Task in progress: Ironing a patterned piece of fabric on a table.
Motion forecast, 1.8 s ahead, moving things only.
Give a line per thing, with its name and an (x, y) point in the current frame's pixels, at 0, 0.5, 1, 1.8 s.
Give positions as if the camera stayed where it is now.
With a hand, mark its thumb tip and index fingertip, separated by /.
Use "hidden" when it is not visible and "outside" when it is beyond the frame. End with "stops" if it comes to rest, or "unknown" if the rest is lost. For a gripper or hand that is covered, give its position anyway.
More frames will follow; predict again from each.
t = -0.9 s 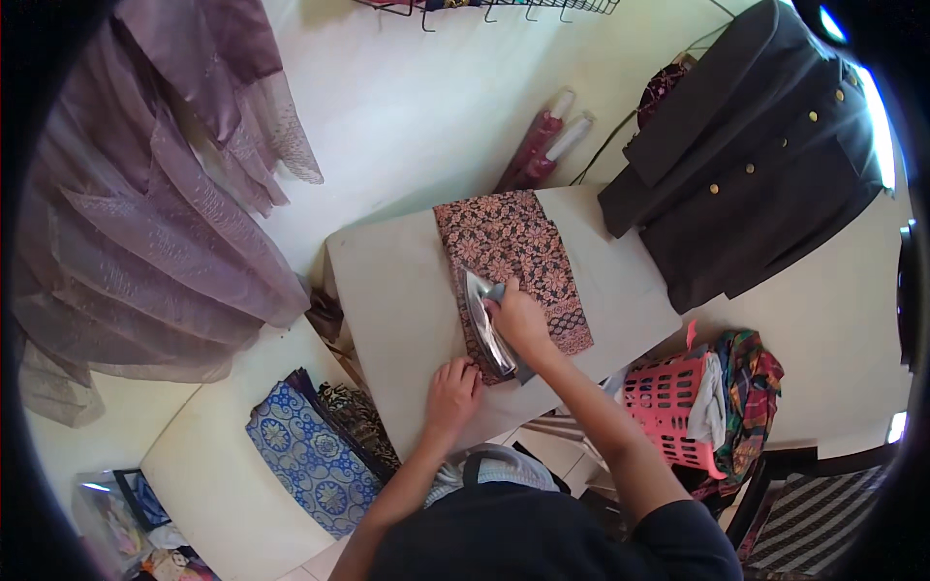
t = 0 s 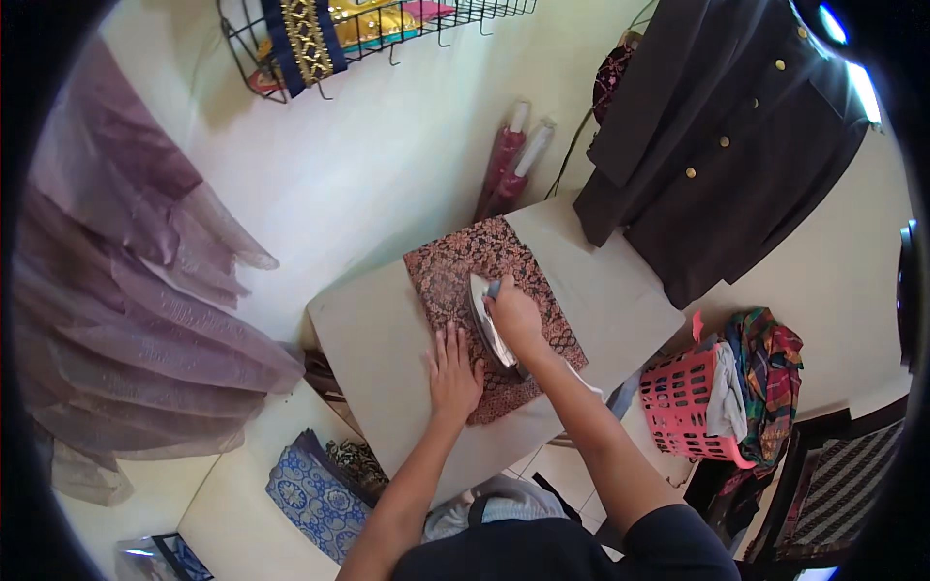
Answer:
silver and blue clothes iron: (494, 322) (521, 349) (516, 323) (547, 291)
right hand: (485, 298)/(505, 288) (515, 329)/(532, 316) (512, 297)/(529, 286) (542, 268)/(561, 262)

